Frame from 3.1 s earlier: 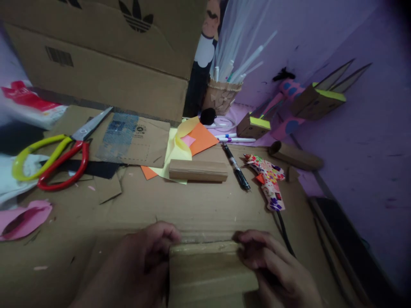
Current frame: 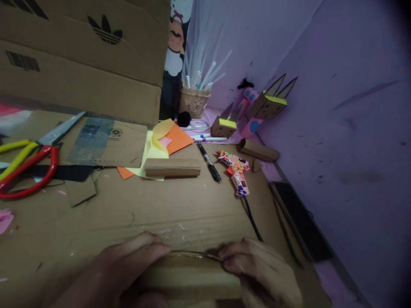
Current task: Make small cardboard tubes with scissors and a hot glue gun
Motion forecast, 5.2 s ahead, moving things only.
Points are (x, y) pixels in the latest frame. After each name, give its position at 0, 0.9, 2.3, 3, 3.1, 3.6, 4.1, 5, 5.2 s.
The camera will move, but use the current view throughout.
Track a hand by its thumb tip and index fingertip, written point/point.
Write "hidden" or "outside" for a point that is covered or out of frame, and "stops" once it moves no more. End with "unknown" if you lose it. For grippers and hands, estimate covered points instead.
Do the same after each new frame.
rolled brown cardboard tube: (190, 277) (187, 281) (179, 269) (178, 278) (178, 275) (177, 264) (180, 284) (159, 241) (145, 258)
left hand: (165, 284)/(171, 259) (158, 278)/(170, 262) (157, 275)/(166, 271) (153, 301)/(171, 294) (155, 296)/(172, 292) (139, 291)/(165, 284) (146, 297)/(157, 295) (143, 241)/(153, 204) (131, 253)/(146, 231)
right hand: (243, 265)/(227, 275) (223, 273)/(206, 254) (197, 267)/(191, 266) (200, 283)/(189, 283) (197, 285)/(185, 280) (210, 268)/(194, 268) (214, 277)/(207, 292) (168, 240)/(157, 204) (157, 257)/(142, 218)

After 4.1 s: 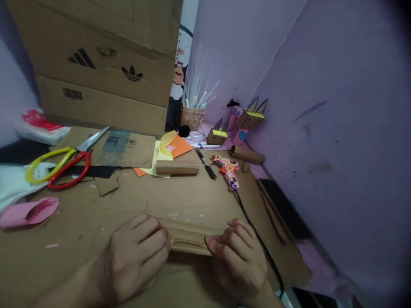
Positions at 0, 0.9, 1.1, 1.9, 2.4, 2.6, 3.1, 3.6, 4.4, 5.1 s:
rolled brown cardboard tube: (187, 239) (174, 201) (167, 208) (171, 212) (171, 213) (168, 214) (186, 194) (167, 191) (167, 193) (178, 226)
left hand: (166, 241)/(172, 245) (164, 203)/(171, 176) (156, 210)/(169, 187) (160, 208)/(161, 208) (158, 217)/(154, 228) (156, 215)/(145, 231) (175, 216)/(175, 192) (156, 208)/(164, 195) (151, 202)/(148, 207) (162, 235)/(180, 240)
right hand: (211, 236)/(206, 246) (180, 199)/(171, 182) (174, 208)/(162, 189) (160, 242)/(152, 199) (158, 241)/(154, 205) (158, 238)/(153, 206) (187, 193)/(181, 182) (199, 194)/(199, 177) (190, 191)/(184, 195) (193, 233)/(177, 235)

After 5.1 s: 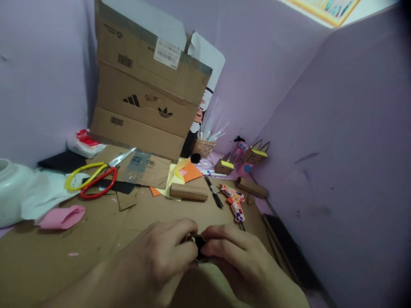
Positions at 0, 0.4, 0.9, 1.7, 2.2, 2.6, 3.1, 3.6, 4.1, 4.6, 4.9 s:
rolled brown cardboard tube: (199, 248) (203, 236) (201, 233) (200, 238) (200, 239) (197, 238) (197, 208) (200, 260) (194, 279) (203, 250) (204, 249)
left hand: (185, 254)/(200, 262) (194, 242)/(208, 250) (194, 241)/(207, 251) (194, 245)/(208, 257) (193, 247)/(207, 259) (189, 243)/(205, 254) (172, 213)/(177, 213) (175, 213)/(180, 211) (176, 272)/(185, 288) (183, 253)/(202, 263) (193, 251)/(195, 264)
right hand: (211, 256)/(199, 256) (220, 246)/(204, 250) (220, 244)/(205, 250) (221, 245)/(205, 256) (221, 245)/(203, 257) (217, 244)/(199, 253) (234, 207)/(227, 208) (210, 269)/(209, 259) (191, 306)/(187, 294) (207, 257)/(201, 257) (209, 258)/(207, 264)

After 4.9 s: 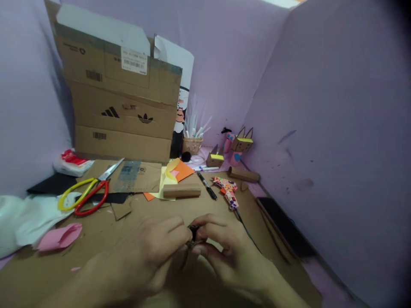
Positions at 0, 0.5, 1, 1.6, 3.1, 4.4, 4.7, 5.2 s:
rolled brown cardboard tube: (191, 240) (184, 227) (188, 221) (182, 222) outside outside (185, 254) (176, 210)
left hand: (180, 243)/(184, 255) (185, 217)/(188, 222) (187, 228)/(193, 214) (181, 222)/(184, 217) outside/(183, 303) outside/(184, 303) (188, 233)/(190, 213) (173, 216)/(177, 201)
right hand: (196, 246)/(194, 252) (197, 222)/(199, 224) (190, 228)/(190, 215) (198, 225)/(206, 220) outside/(193, 307) outside/(197, 305) (192, 254)/(196, 250) (184, 216)/(185, 211)

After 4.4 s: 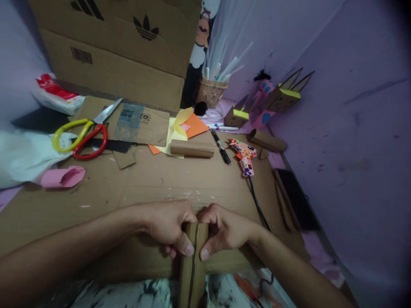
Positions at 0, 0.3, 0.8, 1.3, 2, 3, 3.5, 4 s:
rolled brown cardboard tube: (193, 267) (192, 216) (187, 174) (210, 173) (202, 186) (190, 166) (186, 150) (196, 150)
left hand: (192, 258)/(188, 253) (199, 199)/(200, 176) (182, 181)/(189, 163) (186, 173)/(208, 180) (192, 193)/(193, 206) (172, 158)/(167, 161) (161, 140)/(154, 147) (165, 143)/(164, 147)
right hand: (207, 273)/(199, 253) (200, 219)/(204, 213) (197, 183)/(201, 179) (210, 183)/(209, 183) (208, 190)/(208, 194) (215, 177)/(216, 153) (211, 169)/(212, 158) (215, 160)/(212, 166)

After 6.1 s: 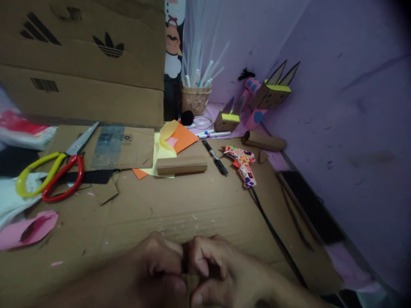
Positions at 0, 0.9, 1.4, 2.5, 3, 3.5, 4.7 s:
rolled brown cardboard tube: (188, 281) (187, 289) (185, 232) (166, 253) (167, 258) (158, 268) (166, 260)
left hand: (192, 283)/outside (194, 276)/(169, 286) (191, 238)/(186, 202) unknown
right hand: outside/(208, 274) (193, 302)/(209, 269) (213, 196)/(228, 208) (177, 246)/(188, 217) (174, 256)/(197, 238) (177, 268)/(201, 256) (166, 264)/(184, 237)

